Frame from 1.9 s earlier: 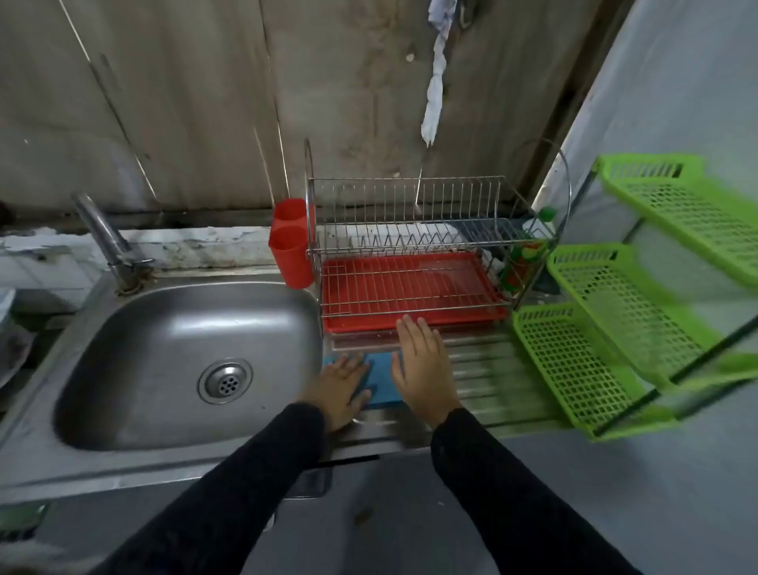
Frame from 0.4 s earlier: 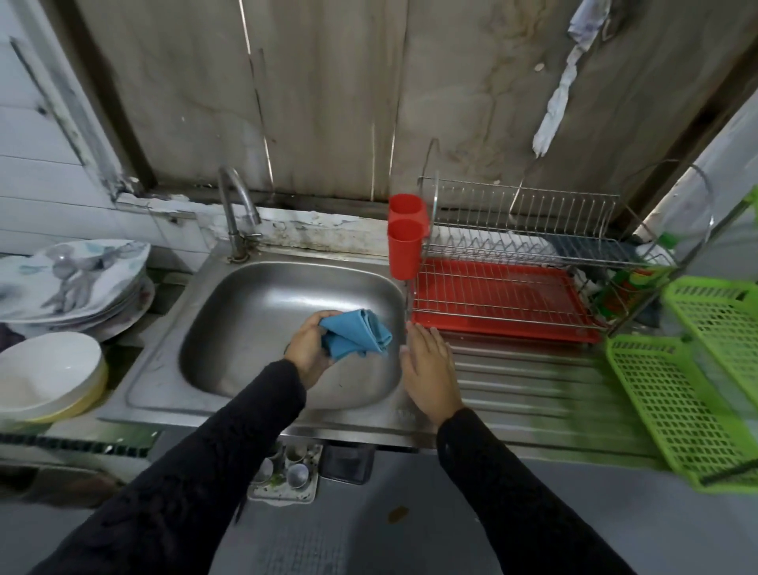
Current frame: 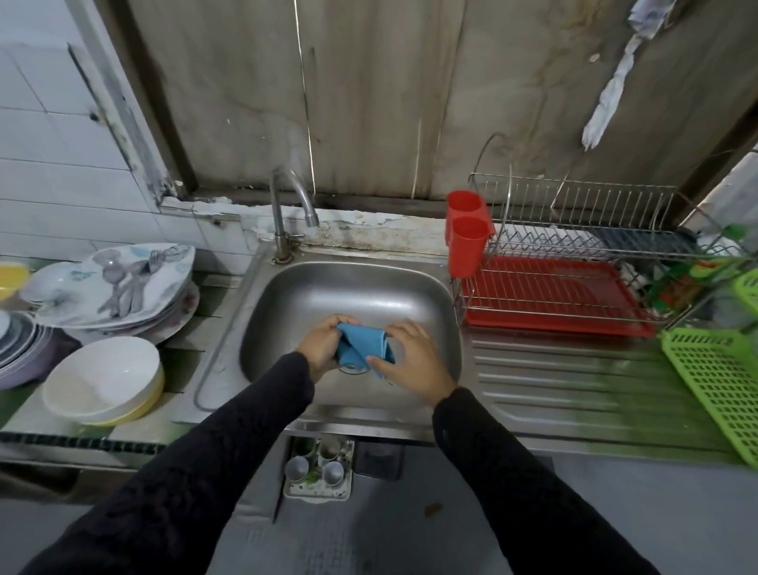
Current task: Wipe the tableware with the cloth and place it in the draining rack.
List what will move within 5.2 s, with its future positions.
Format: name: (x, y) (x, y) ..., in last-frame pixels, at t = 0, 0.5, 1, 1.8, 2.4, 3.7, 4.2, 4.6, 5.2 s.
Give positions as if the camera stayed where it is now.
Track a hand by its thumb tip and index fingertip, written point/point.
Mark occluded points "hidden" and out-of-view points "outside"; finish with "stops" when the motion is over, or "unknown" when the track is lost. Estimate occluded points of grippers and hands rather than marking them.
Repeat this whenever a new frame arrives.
blue cloth: (361, 345) (360, 336) (356, 317) (192, 295) (90, 289) (36, 270) (39, 260) (74, 240) (84, 234)
metal spoon: hidden hidden hidden hidden hidden (122, 273) (100, 267) (93, 262) (97, 253)
left hand: (340, 336)/(358, 326) (345, 328)/(357, 333) (360, 315)/(355, 318) (181, 319)/(188, 288) (80, 295)/(84, 284) (27, 252)/(42, 261) (27, 249)/(38, 253) (66, 252)/(80, 230) (75, 252)/(92, 225)
right hand: (370, 355)/(383, 330) (381, 324)/(375, 324) (384, 322)/(370, 312) (259, 318)/(274, 286) (191, 306)/(207, 289) (111, 294)/(127, 290) (108, 283)/(109, 278) (103, 271)/(89, 261) (99, 260)/(93, 250)

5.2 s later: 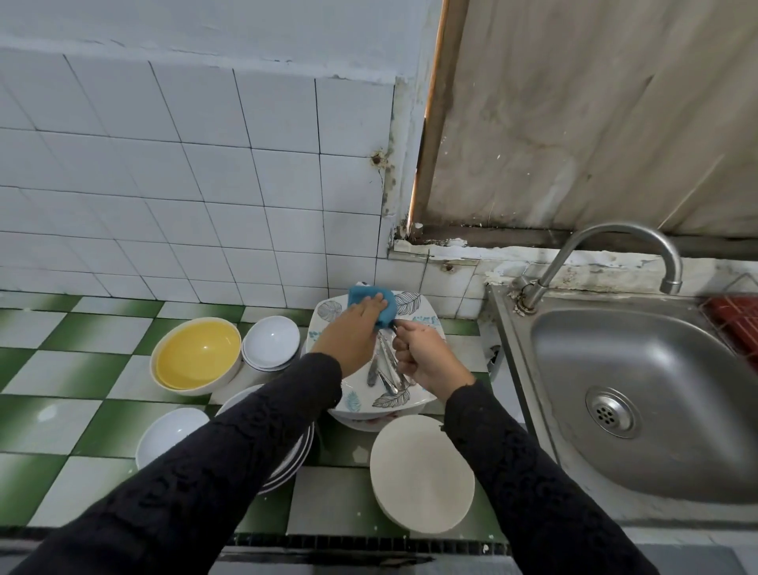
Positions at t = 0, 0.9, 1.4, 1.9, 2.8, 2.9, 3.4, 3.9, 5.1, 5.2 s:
blue cloth: (374, 302) (368, 306) (370, 300) (364, 301) (365, 340) (348, 325) (366, 310) (376, 300) (346, 321) (354, 312)
metal spoon: (392, 325) (386, 300) (381, 288) (372, 295) (385, 318) (381, 317) (393, 301) (389, 300) (378, 329) (377, 323)
left hand: (369, 325)/(380, 290) (360, 292)/(364, 295) (365, 290)/(372, 292) (363, 293)/(369, 292) (366, 337)/(361, 327) (348, 322)/(345, 318) (373, 326)/(367, 298) (379, 314)/(369, 288) (344, 305)/(347, 304) (340, 299)/(351, 299)
right hand: (399, 333)/(384, 321) (392, 327)/(385, 307) (390, 322)/(389, 315) (379, 330)/(380, 321) (402, 295)/(395, 299) (407, 293)/(401, 296) (408, 294)/(396, 297) (397, 293)/(382, 294) (402, 333)/(412, 352) (396, 333)/(399, 356)

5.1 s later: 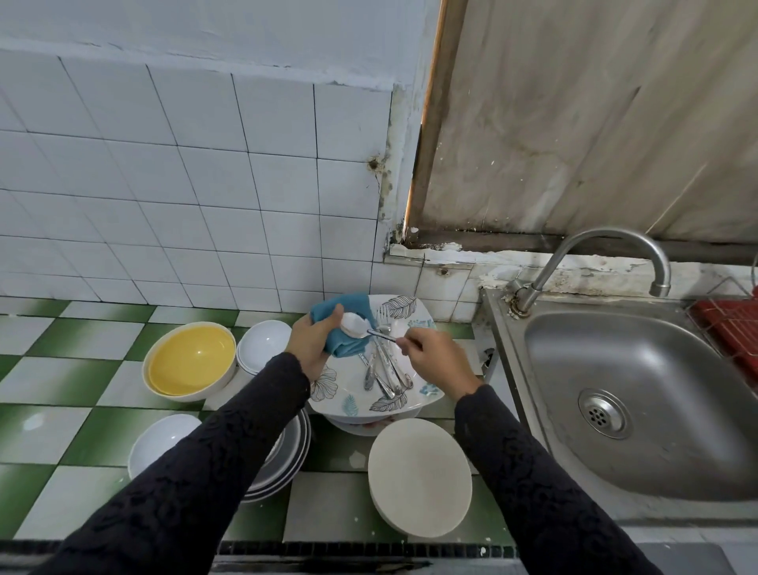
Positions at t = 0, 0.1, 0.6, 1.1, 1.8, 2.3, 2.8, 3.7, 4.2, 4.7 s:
blue cloth: (343, 325) (351, 316) (357, 318) (365, 323) (352, 309) (357, 312) (343, 282) (365, 296) (348, 315) (338, 342)
metal spoon: (375, 333) (375, 327) (375, 322) (374, 319) (374, 303) (375, 301) (375, 318) (380, 278) (365, 297) (364, 329)
left hand: (342, 309)/(344, 308) (338, 303)/(348, 303) (342, 303)/(356, 305) (348, 307)/(363, 310) (334, 294)/(353, 298) (339, 293)/(360, 297) (349, 283)/(344, 279) (387, 307)/(370, 294) (357, 325)/(346, 308) (345, 351)/(341, 331)
right hand: (400, 336)/(410, 356) (393, 337)/(397, 359) (390, 334)/(392, 357) (389, 331)/(387, 352) (397, 335)/(390, 304) (396, 333)/(388, 303) (397, 334)/(385, 323) (383, 321)/(373, 292) (378, 306)/(374, 296) (389, 299)/(386, 304)

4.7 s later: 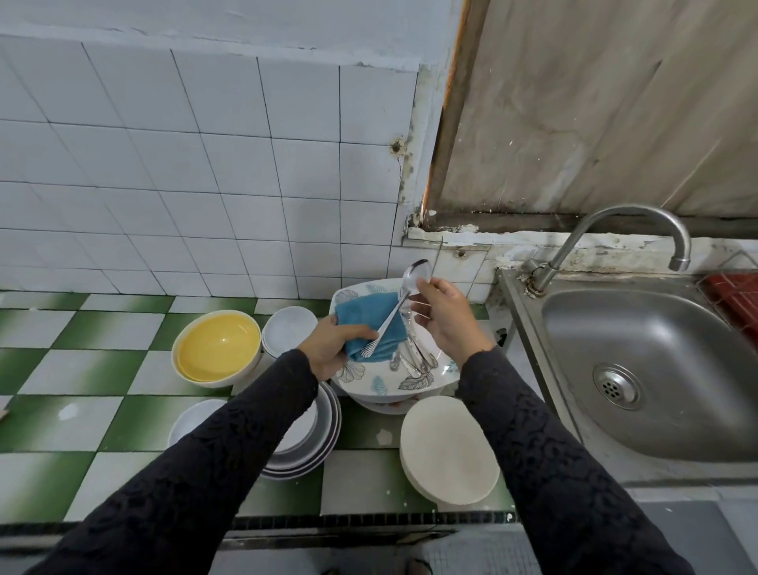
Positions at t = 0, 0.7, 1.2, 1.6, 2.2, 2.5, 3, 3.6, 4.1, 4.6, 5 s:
blue cloth: (370, 325) (528, 305) outside outside outside outside (743, 323) (520, 335) (374, 341) (372, 328) (368, 318)
metal spoon: (394, 311) (555, 313) outside outside outside outside outside hidden hidden hidden hidden
left hand: (378, 333)/(372, 314) (525, 314)/(530, 291) outside outside outside outside (747, 329)/(732, 311) (523, 343)/(516, 325) (376, 347)/(370, 329) (368, 339)/(364, 312) (365, 322)/(361, 306)
right hand: (418, 281)/(415, 286) (585, 293)/(579, 290) outside outside outside outside outside (593, 350)/(587, 358) (454, 366)/(458, 376) (431, 349)/(437, 363) (421, 343)/(427, 345)

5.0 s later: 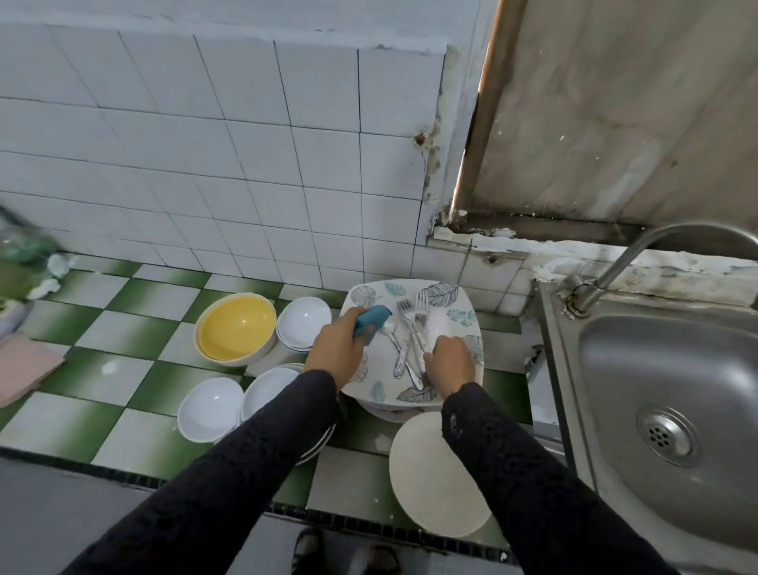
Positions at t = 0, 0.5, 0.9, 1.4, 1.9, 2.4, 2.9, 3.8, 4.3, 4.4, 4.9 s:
blue cloth: (371, 320) (352, 294) (388, 289) (374, 291) (381, 267) (388, 279) (394, 285) (332, 289) (395, 279) (394, 279) (392, 297)
metal fork: (424, 332) (420, 312) (401, 294) (395, 309) (392, 297) (394, 288) (398, 282) (384, 288) (418, 280) stops
left hand: (366, 324)/(366, 306) (352, 286)/(346, 297) (391, 314)/(395, 275) (371, 274)/(372, 272) (381, 274)/(381, 254) (382, 272)/(386, 264) (393, 279)/(398, 267) (340, 282)/(337, 276) (402, 308)/(407, 268) (395, 299)/(401, 263) (385, 293)/(391, 285)
right hand: (431, 352)/(438, 355) (434, 329)/(431, 325) (409, 326)/(398, 302) (413, 336)/(399, 309) (411, 281)/(384, 294) (436, 278)/(388, 285) (406, 283)/(390, 282) (424, 291)/(415, 292) (420, 280)/(406, 298) (426, 277)/(410, 293) (436, 271)/(425, 268)

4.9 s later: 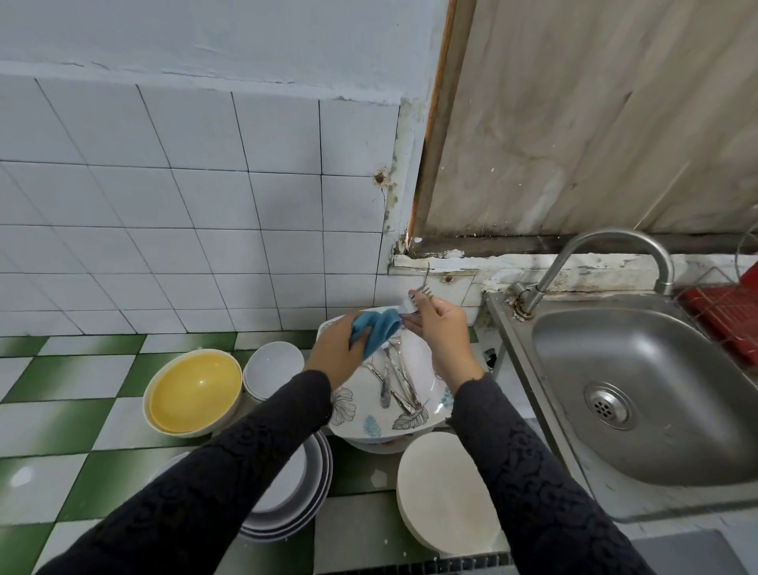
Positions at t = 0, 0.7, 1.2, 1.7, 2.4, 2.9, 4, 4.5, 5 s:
blue cloth: (375, 328) (361, 319) (370, 324) (344, 304) (341, 300) (325, 290) (355, 302) (367, 337) (395, 338)
metal fork: (403, 311) (376, 328) (372, 325) (354, 312) (369, 285) (365, 305) (379, 325) (416, 293) (432, 322)
left hand: (369, 326)/(371, 317) (357, 298)/(363, 299) (381, 310)/(372, 306) (347, 293)/(335, 291) (327, 293)/(330, 287) (311, 289)/(324, 283) (358, 329)/(370, 291) (359, 338)/(366, 326) (383, 333)/(385, 321)
right hand: (416, 298)/(407, 297) (392, 290)/(383, 288) (374, 293)/(374, 273) (362, 329)/(362, 341) (386, 319)/(375, 298) (400, 337)/(386, 310) (384, 333)/(376, 329) (420, 316)/(408, 312) (430, 329)/(423, 318)

